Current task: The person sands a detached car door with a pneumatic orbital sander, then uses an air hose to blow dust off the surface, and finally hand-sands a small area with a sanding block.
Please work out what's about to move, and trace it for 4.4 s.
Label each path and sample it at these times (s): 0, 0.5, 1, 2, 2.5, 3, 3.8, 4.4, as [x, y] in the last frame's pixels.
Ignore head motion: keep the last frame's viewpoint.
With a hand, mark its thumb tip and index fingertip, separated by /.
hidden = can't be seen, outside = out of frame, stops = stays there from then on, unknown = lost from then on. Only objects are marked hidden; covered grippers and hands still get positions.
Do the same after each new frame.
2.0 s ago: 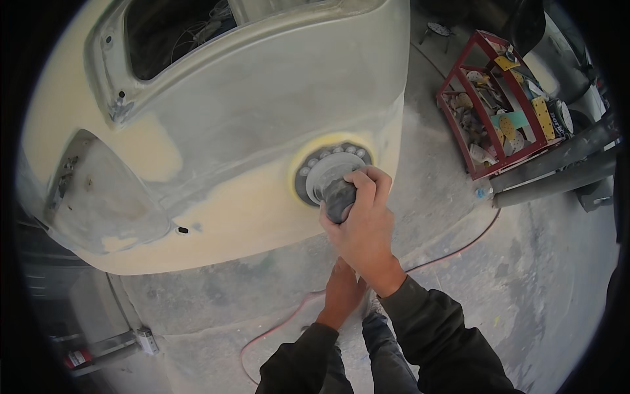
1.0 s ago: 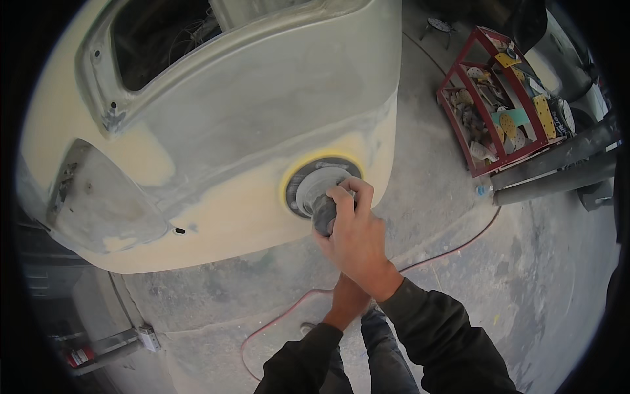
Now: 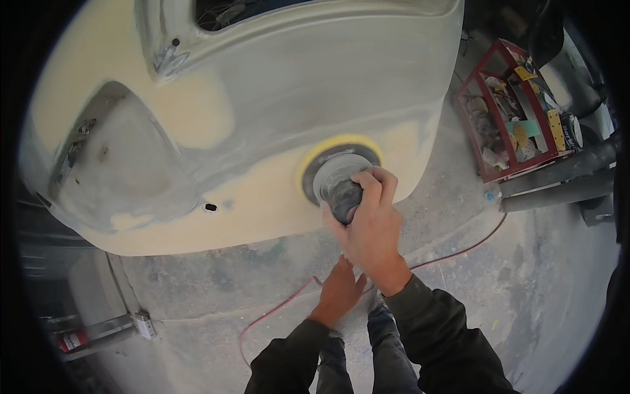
pneumatic orbital sander with yellow pad: [341, 180] [364, 177] [238, 216] [382, 197] [402, 191] [397, 191] [374, 224] [353, 242]
red air hose: [317, 281] [338, 261] [258, 317] [332, 262] [345, 262] [344, 259] [305, 290] [306, 304]
left hand: [365, 276]/[354, 257] [352, 277]/[338, 257] [309, 289]/[305, 273] [344, 280]/[333, 263] [357, 276]/[346, 261] [355, 275]/[344, 261] [311, 304]/[303, 288] [310, 317]/[299, 308]
right hand: [328, 207]/[355, 175] [345, 191]/[381, 169] [231, 248]/[232, 223] [367, 213]/[398, 198] [390, 204]/[419, 191] [388, 202]/[415, 192] [364, 236]/[389, 232] [347, 250]/[367, 238]

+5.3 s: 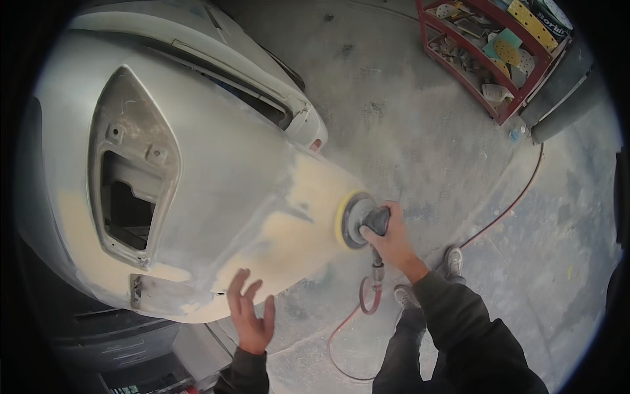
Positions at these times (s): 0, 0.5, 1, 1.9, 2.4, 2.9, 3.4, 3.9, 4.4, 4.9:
pneumatic orbital sander with yellow pad: [363, 220] [339, 197] [321, 173] [277, 130] [296, 151] [294, 164] [301, 185] [303, 212] [310, 196] [314, 195]
red air hose: [375, 299] [378, 275] [397, 233] [385, 167] [358, 213] [360, 241] [363, 269] [408, 239] [420, 235] [411, 226]
left hand: [271, 300]/[258, 283] [225, 217]/[215, 186] [228, 223]/[217, 190] [233, 228]/[226, 202] [237, 228]/[222, 219] [230, 216]/[222, 213] [218, 213]/[209, 206] [207, 215]/[195, 202] [199, 216]/[184, 202] [196, 221]/[181, 207]
right hand: [360, 231]/[377, 206] [344, 210]/[360, 183] [327, 187]/[335, 155] [284, 134]/[293, 103] [302, 167]/[313, 126] [299, 185]/[312, 144] [309, 208]/[322, 172] [312, 237]/[323, 206] [315, 216]/[335, 189] [315, 213]/[334, 185]

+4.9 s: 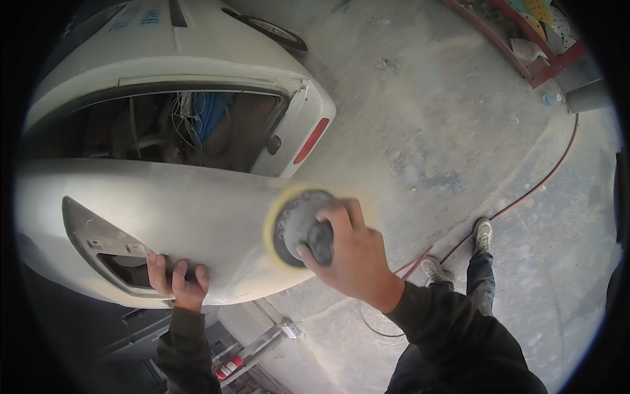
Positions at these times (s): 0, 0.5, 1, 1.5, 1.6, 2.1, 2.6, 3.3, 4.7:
pneumatic orbital sander with yellow pad: [304, 230] [331, 210] [357, 205] [368, 216] [376, 204] [385, 219] [391, 212] [386, 191] [382, 225]
red air hose: [416, 262] [392, 286] [405, 278] [442, 263] [414, 275] [423, 283] [440, 273] [385, 234] [363, 303]
left hand: [196, 265]/[177, 261] [190, 262]/[171, 259] [183, 258]/[164, 254] [179, 258]/[160, 254] [179, 256]/[160, 252] [181, 263]/[159, 258] [187, 273]/[166, 270] [194, 277]/[174, 274] [197, 240]/[182, 243]
right hand: [308, 248]/[325, 217] [330, 225]/[352, 199] [352, 213]/[374, 192] [365, 226]/[385, 209] [373, 214]/[392, 199] [381, 222]/[399, 206] [389, 209]/[401, 195] [382, 181]/[385, 174] [385, 225]/[404, 216]

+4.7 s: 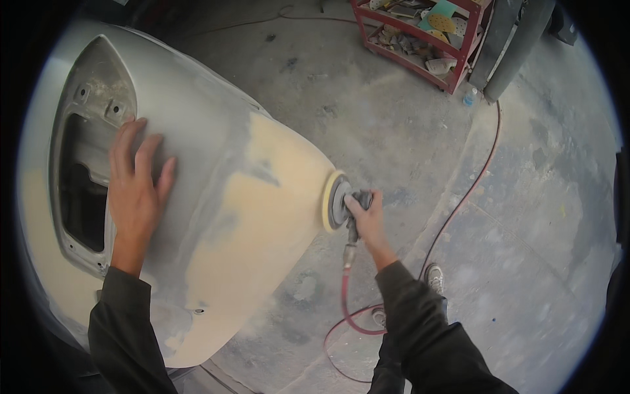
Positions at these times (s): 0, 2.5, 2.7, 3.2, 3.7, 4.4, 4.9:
pneumatic orbital sander with yellow pad: [344, 202] [149, 278] [146, 234] [145, 272] [146, 281] [132, 273] [97, 291]
red air hose: [345, 300] [268, 338] [278, 273] [274, 329] [278, 342] [294, 322] [192, 366]
left hand: [164, 159]/[155, 136] [292, 293]/[273, 271] [292, 285]/[274, 263] [304, 288]/[287, 264] [310, 307]/[304, 291] [306, 342]/[301, 324] [199, 369]/[198, 366]
right hand: [347, 196]/[362, 190] [170, 292]/[144, 276] [162, 256]/[145, 229] [167, 295]/[143, 277] [165, 294]/[139, 278] [146, 284]/[117, 258] [102, 302]/[100, 269]

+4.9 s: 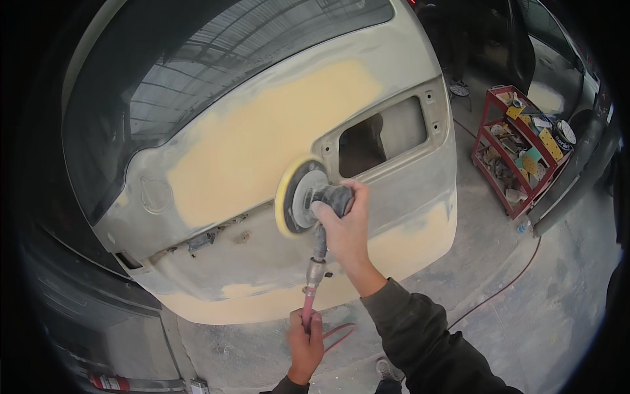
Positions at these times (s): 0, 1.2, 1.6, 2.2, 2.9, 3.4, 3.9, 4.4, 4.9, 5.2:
pneumatic orbital sander with yellow pad: [312, 198] [374, 198] [395, 192] [432, 195] [430, 186] [436, 190] [353, 244] [369, 315] [411, 237] [351, 268]
red air hose: [307, 313] [403, 308] [403, 299] [410, 281] [397, 275] [396, 272] [345, 323] [376, 357] [384, 310] [365, 329]
left hand: [318, 317]/[313, 314] [417, 309]/[403, 295] [418, 298]/[404, 284] [424, 298]/[410, 280] [413, 296]/[396, 285] [405, 299]/[390, 284] [363, 333]/[346, 319] [410, 379]/[397, 370] [386, 328]/[374, 317] [375, 345]/[363, 334]
right hand: [315, 209]/[340, 188] [366, 223]/[372, 193] [391, 208]/[406, 185] [422, 207]/[436, 190] [422, 200]/[439, 186] [430, 200]/[447, 190] [341, 262]/[353, 245] [377, 324]/[381, 302] [409, 246]/[428, 233] [350, 284]/[360, 267]

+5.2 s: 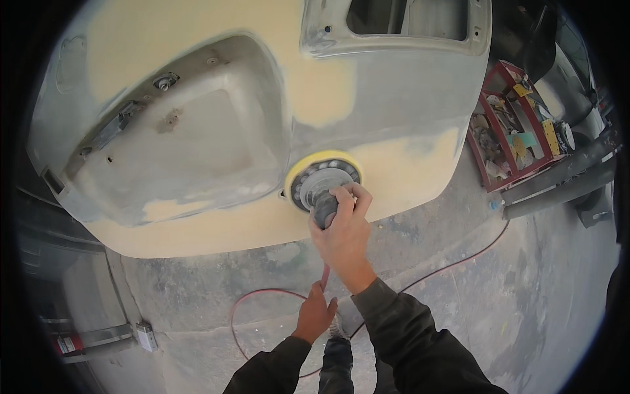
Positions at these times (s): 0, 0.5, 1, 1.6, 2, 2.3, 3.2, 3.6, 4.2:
pneumatic orbital sander with yellow pad: [324, 189] [349, 178] [357, 179] [318, 190] [322, 195] [312, 206] [356, 180] [457, 164] [327, 241]
red air hose: [325, 278] [347, 266] [351, 266] [303, 289] [310, 289] [310, 290] [313, 282] [402, 238] [292, 302]
left hand: [337, 300]/[323, 284] [358, 288]/[346, 272] [361, 289]/[349, 269] [348, 296]/[344, 278] [354, 298]/[352, 279] [358, 298]/[355, 287] [363, 288]/[356, 267] [397, 263]/[389, 247] [291, 323]/[283, 316]
right hand: [319, 214]/[338, 188] [339, 205]/[361, 180] [351, 199]/[376, 176] [311, 227]/[323, 194] [319, 230]/[328, 198] [311, 236]/[311, 205] [348, 209]/[366, 181] [457, 165]/[472, 166] [316, 255]/[343, 242]

